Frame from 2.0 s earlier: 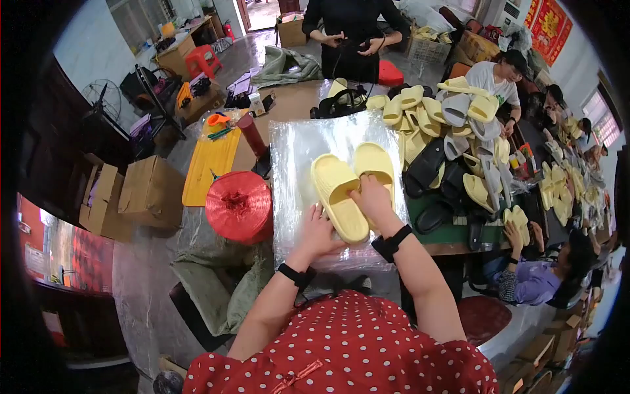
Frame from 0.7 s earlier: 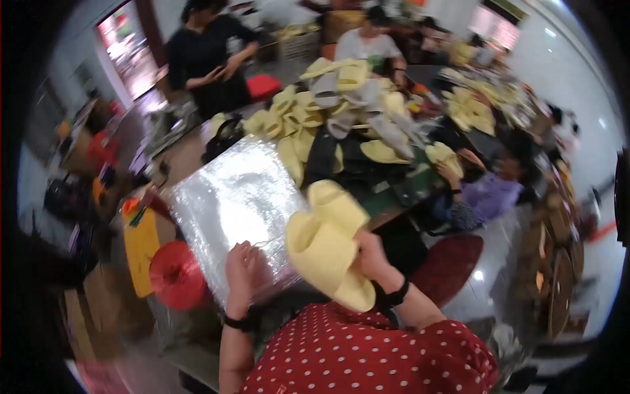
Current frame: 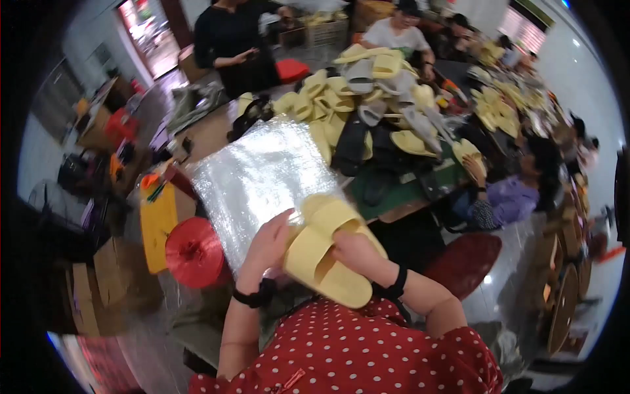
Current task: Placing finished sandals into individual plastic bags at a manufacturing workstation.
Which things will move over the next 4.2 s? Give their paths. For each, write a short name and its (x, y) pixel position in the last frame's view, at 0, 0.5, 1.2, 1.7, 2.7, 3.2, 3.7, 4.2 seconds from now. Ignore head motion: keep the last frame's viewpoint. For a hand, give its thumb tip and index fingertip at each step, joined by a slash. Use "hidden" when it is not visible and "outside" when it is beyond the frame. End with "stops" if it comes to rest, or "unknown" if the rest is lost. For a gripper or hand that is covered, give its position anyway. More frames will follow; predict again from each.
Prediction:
pair of yellow sandals: (333, 251) (294, 215) (269, 197) (269, 197) (274, 193) (278, 185) (269, 195) (208, 338)
clear plastic bag: (268, 192) (264, 200) (264, 205) (271, 205) (272, 196) (278, 190) (268, 196) (211, 338)
left hand: (286, 227)/(290, 213) (299, 249)/(311, 228) (234, 255)/(227, 246) (255, 268)/(256, 272) (249, 238)/(241, 234) (274, 223)/(273, 212) (272, 245)/(262, 230) (210, 343)/(213, 340)
right hand: (332, 250)/(337, 246) (301, 219)/(302, 214) (360, 267)/(358, 271) (340, 228)/(342, 227) (307, 223)/(309, 206) (313, 217)/(329, 185) (297, 232)/(297, 214) (309, 221)/(308, 204)

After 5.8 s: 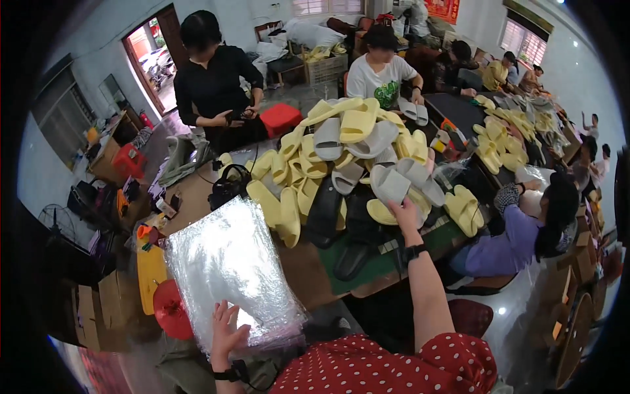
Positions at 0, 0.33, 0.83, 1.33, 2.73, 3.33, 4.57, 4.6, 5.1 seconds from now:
pair of grey sandals: (404, 184) (363, 193) (177, 290) (196, 302) (263, 299) (275, 346) (259, 305) (257, 301) (219, 277)
clear plastic bag: (232, 274) (232, 274) (232, 274) (232, 274) (232, 274) (227, 277) (223, 284) stops
left hand: (247, 330)/(234, 310) (252, 328)/(237, 305) (259, 322)/(251, 300) (248, 325)/(238, 304) (260, 329)/(243, 299) (228, 310)/(233, 302) (242, 346)/(255, 336) (241, 348)/(254, 339) (199, 316)/(195, 302)
right hand: (388, 202)/(393, 196) (370, 213)/(370, 201) (198, 277)/(202, 260) (193, 306)/(202, 301) (284, 295)/(286, 299) (303, 348)/(298, 335) (266, 319)/(273, 316) (263, 314)/(268, 310) (246, 357)/(250, 349)

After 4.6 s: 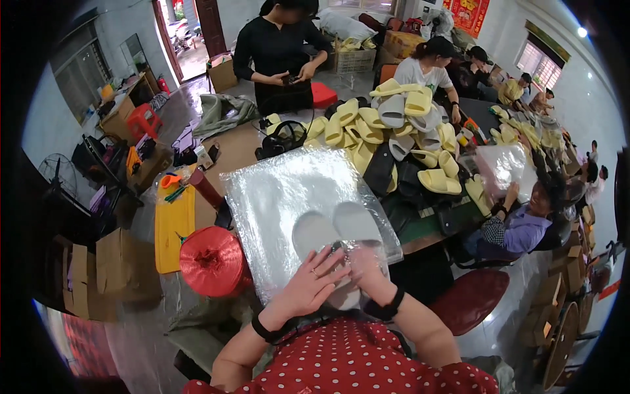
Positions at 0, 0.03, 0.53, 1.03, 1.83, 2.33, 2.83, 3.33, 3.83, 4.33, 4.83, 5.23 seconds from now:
pair of grey sandals: (338, 244) (334, 240) (299, 213) (301, 213) (216, 229) (217, 355) hidden hidden hidden hidden hidden hidden
clear plastic bag: (307, 219) (306, 220) (300, 222) (302, 223) (223, 237) (227, 361) hidden hidden hidden hidden hidden hidden
stack of clear plastic bags: (505, 172) (505, 172) (505, 172) (505, 172) (505, 172) (505, 172) (505, 172) (505, 172) (491, 139) (481, 144) (496, 135) (374, 138)
left hand: (327, 284)/(346, 269) (327, 286)/(346, 272) (267, 258)/(258, 244) (288, 240)/(268, 233) (247, 275)/(236, 263) (228, 361)/(225, 361) (261, 277)/(246, 257) (321, 262)/(305, 243) (309, 268)/(296, 247) (317, 264)/(302, 244) (334, 261)/(316, 238) (267, 251)/(270, 225)
right hand: (341, 261)/(346, 258) (337, 256)/(341, 252) (331, 297)/(330, 290) (323, 244)/(339, 220) (326, 236)/(330, 215) (327, 247)/(328, 224) (319, 249)/(325, 228) (457, 191)/(463, 196) (447, 198)/(445, 197) (449, 192)/(446, 192) (486, 164)/(472, 160) (447, 129)/(424, 116)

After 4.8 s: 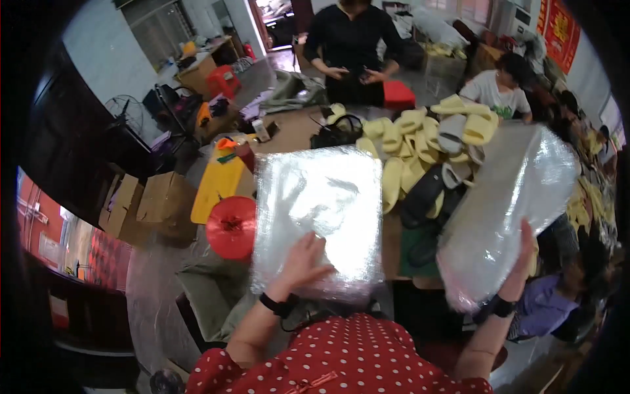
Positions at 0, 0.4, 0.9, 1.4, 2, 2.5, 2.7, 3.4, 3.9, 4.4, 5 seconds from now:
stack of clear plastic bags: (504, 212) (359, 168) (297, 230) (312, 219) stops
pair of yellow sandals: hidden hidden (482, 218) (482, 218) (482, 218) (482, 218) (484, 218) (477, 226) (474, 225) (478, 232) (461, 238)
left hand: (328, 268)/(320, 241) (255, 240)/(270, 217) (234, 224)/(258, 212) (239, 239)/(257, 237) (266, 265)/(243, 228) (307, 262)/(301, 228) (300, 263)/(296, 231) (293, 266)/(289, 230) (290, 266)/(286, 232) (291, 266)/(287, 231) (312, 253)/(299, 220)
right hand: (522, 223)/(508, 210) (454, 174)/(431, 148) (355, 211)/(350, 214) (360, 202)/(362, 195) (378, 197)/(399, 188) (466, 239)/(473, 237) (471, 228)/(481, 226) (487, 224)/(486, 227) (484, 229)/(493, 229) (469, 235)/(478, 228) (466, 248)/(472, 237)

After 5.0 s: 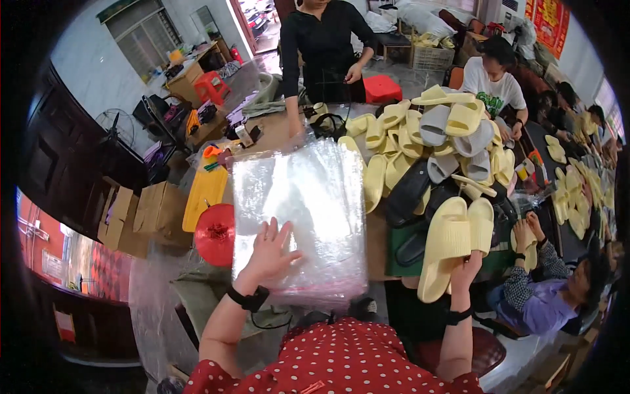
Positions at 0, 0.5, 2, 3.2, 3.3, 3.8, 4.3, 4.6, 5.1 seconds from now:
pair of yellow sandals: (455, 241) (340, 239) (285, 247) (288, 222) (288, 222) (288, 222) (288, 222) (288, 222) (302, 222)
left hand: (299, 256)/(287, 223) (299, 284)/(305, 250) (271, 276)/(288, 264) (229, 256)/(228, 239) (230, 261)/(231, 245) (228, 285)/(236, 267) (248, 285)/(254, 278) (261, 238)/(265, 244) (286, 244)/(274, 237)
right hand: (461, 252)/(468, 240) (352, 238)/(361, 238) (295, 253)/(296, 242) (332, 262)/(340, 238) (340, 267)/(338, 248) (338, 297)/(333, 287) (345, 278)/(345, 274) (361, 245)/(365, 246) (318, 257)/(322, 241)

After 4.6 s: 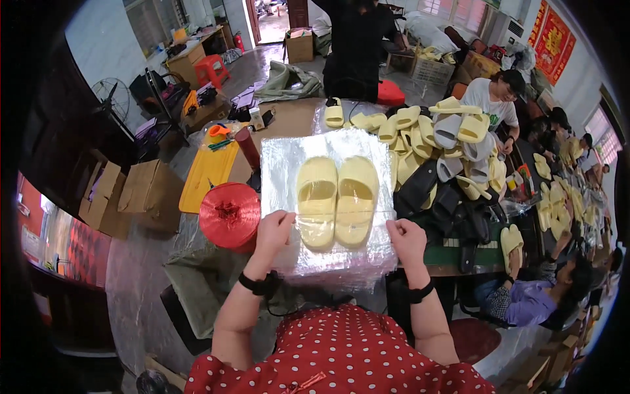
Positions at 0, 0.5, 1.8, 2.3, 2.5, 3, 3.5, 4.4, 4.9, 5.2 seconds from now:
pair of yellow sandals: (337, 202) (341, 200) (156, 275) (236, 270) hidden hidden hidden hidden hidden hidden
clear plastic bag: (330, 199) (336, 200) (158, 277) (236, 270) hidden hidden hidden hidden hidden hidden
pair of black sandals: (433, 219) (433, 219) (433, 219) (433, 219) (433, 219) (433, 219) (428, 250) (424, 255) (448, 256) (343, 220)
left hand: (293, 215)/(293, 222) (317, 223)/(299, 216) (177, 301)/(171, 293) (217, 255)/(205, 254) (270, 239)/(269, 212) (320, 243)/(322, 220) (307, 247)/(311, 223) (312, 242)/(316, 218) (313, 265)/(312, 227) (316, 274)/(323, 235)
right hand: (391, 225)/(394, 227) (350, 236)/(355, 221) (337, 235)/(346, 207) (338, 247)/(353, 221) (322, 243)/(335, 215) (429, 242)/(436, 240) (438, 243)/(444, 243) (422, 254)/(429, 253) (455, 262)/(467, 255) (342, 224)/(357, 220)

